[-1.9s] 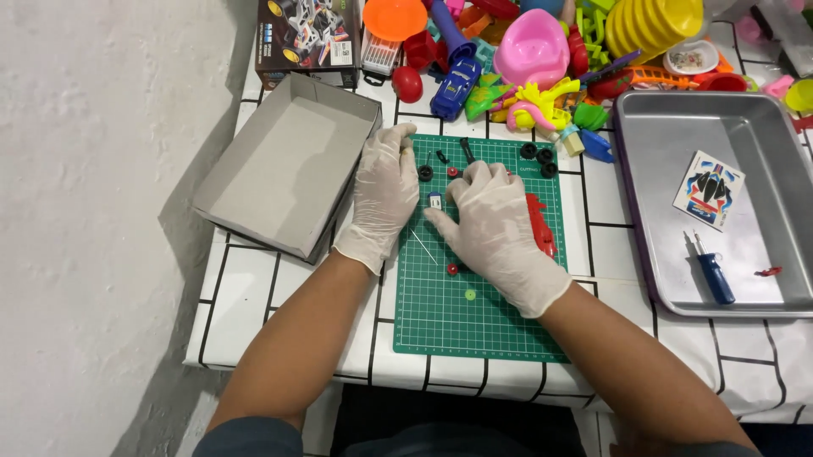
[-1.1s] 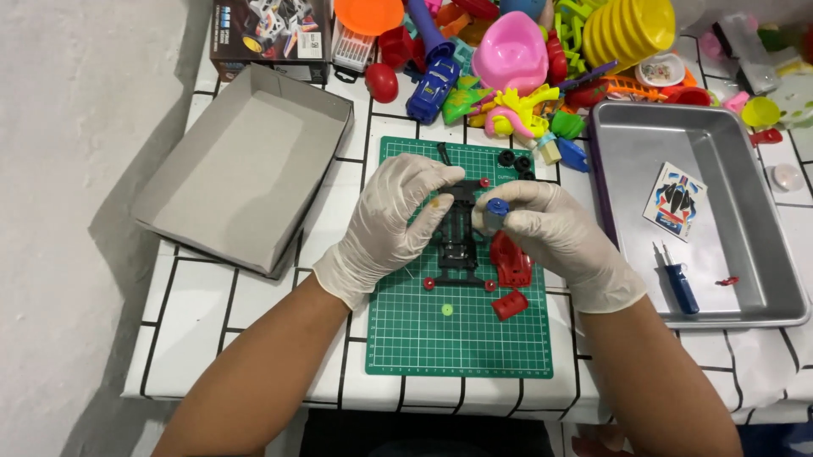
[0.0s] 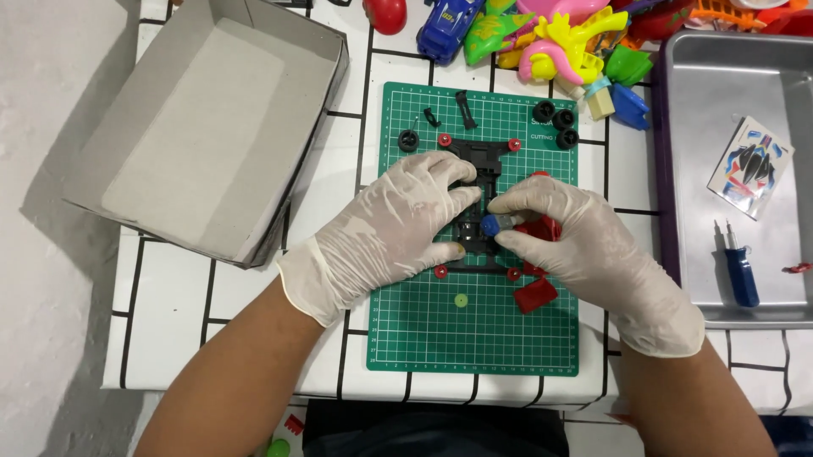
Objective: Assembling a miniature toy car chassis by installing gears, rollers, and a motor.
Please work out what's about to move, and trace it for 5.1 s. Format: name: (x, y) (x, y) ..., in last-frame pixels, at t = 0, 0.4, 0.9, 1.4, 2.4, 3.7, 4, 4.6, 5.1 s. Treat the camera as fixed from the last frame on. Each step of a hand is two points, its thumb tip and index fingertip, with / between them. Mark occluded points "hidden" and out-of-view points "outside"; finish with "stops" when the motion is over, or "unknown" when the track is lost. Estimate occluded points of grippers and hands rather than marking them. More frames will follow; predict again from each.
small motor with blue end cap: (499, 223) (485, 228) (476, 231) (472, 231) (468, 233) (469, 233) stops
left hand: (458, 252)/(476, 194) (461, 253)/(466, 207) (460, 253)/(460, 211) (461, 256)/(451, 216) (462, 257)/(451, 221) (466, 257)/(456, 221) (461, 255)/(461, 214) (483, 185)/(489, 152) (455, 157)/(467, 132)
right hand: (499, 236)/(488, 211) (486, 240)/(485, 212) (475, 243)/(474, 218) (477, 241)/(474, 223) (476, 238)/(483, 236) (480, 238)/(486, 234) (517, 202)/(509, 183) (486, 185)/(491, 160) (488, 183)/(483, 164)

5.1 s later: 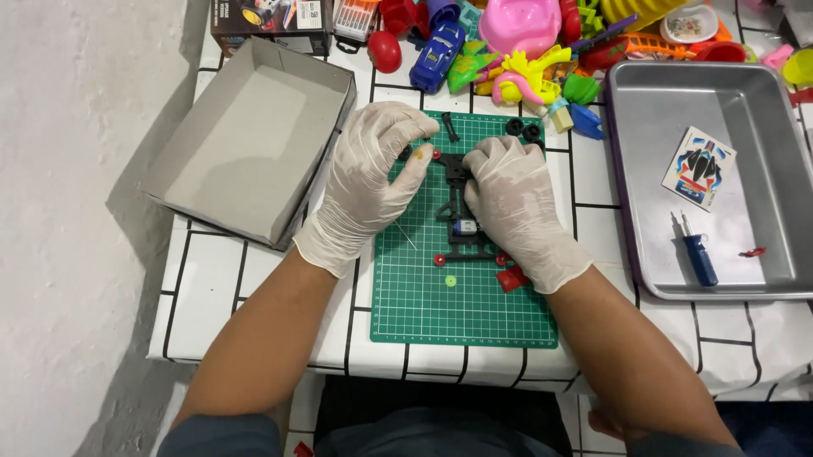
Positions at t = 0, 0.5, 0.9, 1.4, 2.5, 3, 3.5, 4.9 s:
black wheel with metal axle: (403, 151) (403, 151) (403, 151) (403, 151) (403, 151) (403, 151) (403, 151) (566, 140)
left hand: (431, 143)/(439, 125) (416, 132)/(425, 121) (419, 145)/(427, 124) (419, 211)/(426, 208) (381, 228)/(396, 227) (386, 213)/(391, 196) (413, 160)/(409, 111) (465, 187)/(483, 137)
right hand: (473, 186)/(467, 169) (471, 183)/(468, 166) (518, 160)/(509, 142) (531, 140)/(599, 90) (555, 135)/(599, 89) (554, 144)/(589, 88) (541, 145)/(582, 89) (560, 140)/(582, 117)

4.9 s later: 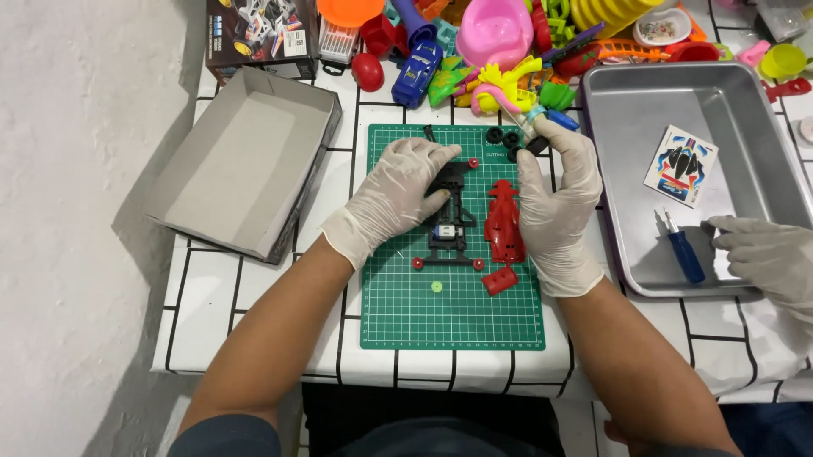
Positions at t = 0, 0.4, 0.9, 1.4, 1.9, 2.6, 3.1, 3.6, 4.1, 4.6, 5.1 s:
black toy car chassis with red rollers: (448, 212) (446, 213) (437, 216) (424, 211) (425, 198) (434, 200) (423, 178) (409, 160) (410, 159) (418, 162) (424, 164)
black wheel with metal axle: (536, 145) (538, 143) (539, 145) (539, 145) (538, 146) (537, 144) (498, 169) (473, 205) (473, 201) (463, 197) (463, 191)
left hand: (445, 195)/(459, 146) (441, 193)/(450, 150) (424, 193)/(425, 156) (404, 196)/(393, 153) (401, 201)/(377, 145) (435, 235)/(436, 174) (433, 208)/(420, 147) (427, 184)/(400, 136) (431, 187)/(403, 136) (438, 189)/(415, 135) (443, 192)/(420, 134)
right hand: (520, 145)/(537, 123) (522, 143)/(537, 119) (519, 145)/(533, 123) (518, 145)/(530, 125) (520, 145)/(530, 123) (521, 146)/(532, 123) (480, 172)/(488, 147) (458, 212)/(463, 194) (459, 208)/(464, 189) (455, 207)/(460, 185) (455, 202)/(464, 180)

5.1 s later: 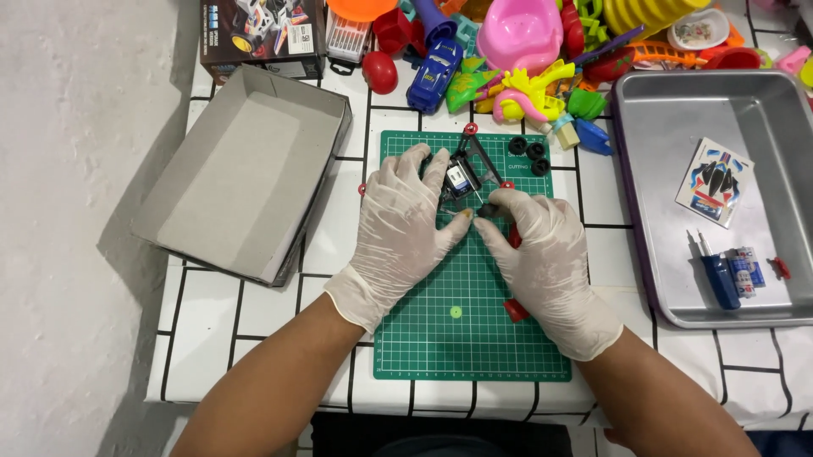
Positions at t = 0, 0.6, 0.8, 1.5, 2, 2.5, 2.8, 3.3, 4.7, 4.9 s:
black toy car chassis with red rollers: (448, 184) (451, 190) (451, 192) (455, 204) (464, 211) stops
black wheel with metal axle: (486, 211) (484, 212) (479, 221) (477, 219) (477, 220) (477, 221) (475, 223) (476, 230) (479, 247) (478, 246)
black toy wheel: (540, 166) (540, 166) (540, 166) (540, 170) (473, 199) (457, 159) (463, 161) (463, 166) (461, 182) (462, 182)
left hand: (468, 214)/(445, 150) (466, 220)/(446, 160) (465, 221)/(447, 164) (463, 234)/(451, 176) (483, 203)/(493, 183) (455, 167)/(459, 143) (466, 169)/(471, 149) (466, 174)/(470, 156) (463, 187)/(472, 174) (464, 187)/(472, 172)
right hand: (480, 224)/(491, 201) (480, 226)/(493, 199) (487, 223)/(488, 201) (537, 177)/(550, 164) (472, 223)/(482, 197) (469, 239)/(479, 216) (469, 235)/(479, 216) (483, 235)/(479, 223) (477, 250)/(478, 239) (478, 250)/(479, 239)

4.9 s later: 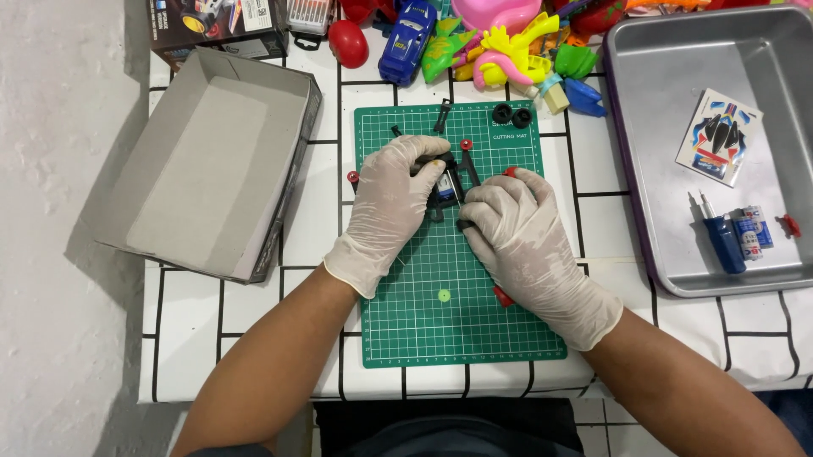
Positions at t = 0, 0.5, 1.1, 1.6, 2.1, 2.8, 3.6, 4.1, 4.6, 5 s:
black toy wheel: (441, 157) (444, 160) (445, 162) (445, 159) (427, 147) stops
small light green gear: (443, 294) (443, 294) (443, 294) (443, 294) (443, 294) (443, 294) (448, 212) (451, 153) (449, 163) hidden
left hand: (443, 162)/(450, 146) (445, 165)/(454, 151) (450, 166)/(459, 151) (446, 165)/(458, 150) (430, 149)/(439, 137) (445, 169)/(452, 158) (438, 284)/(440, 288) (452, 156)/(450, 160) (440, 159)/(442, 178) (440, 153)/(438, 185)

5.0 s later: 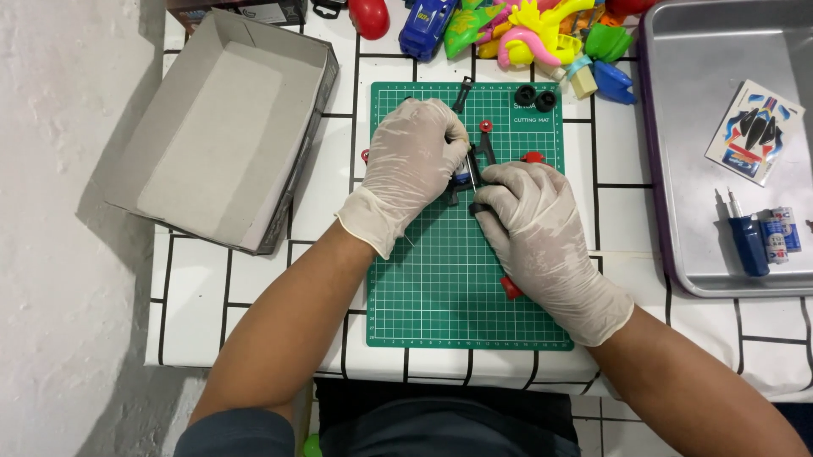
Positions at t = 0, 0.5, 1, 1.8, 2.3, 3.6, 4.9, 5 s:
black toy car chassis with red rollers: (457, 179) (457, 179) (450, 174) (451, 173) (448, 173) (445, 187) (440, 190) (440, 195)
black wheel with metal axle: (479, 208) (479, 206) (482, 201) (493, 189) (494, 186) (517, 144) (513, 156) (512, 160)
left hand: (455, 131)/(451, 165) (460, 143)/(459, 157) (449, 130)/(452, 127) (469, 200)/(451, 149) (468, 201)/(442, 152) (455, 131)/(458, 124) (466, 153)/(470, 116) (463, 156)/(465, 118)
right hand: (477, 212)/(481, 201) (479, 208)/(480, 197) (480, 205)/(483, 194) (502, 195)/(508, 181) (490, 199)/(508, 183) (509, 158)/(514, 123) (502, 166)/(512, 134) (524, 147)/(516, 134)

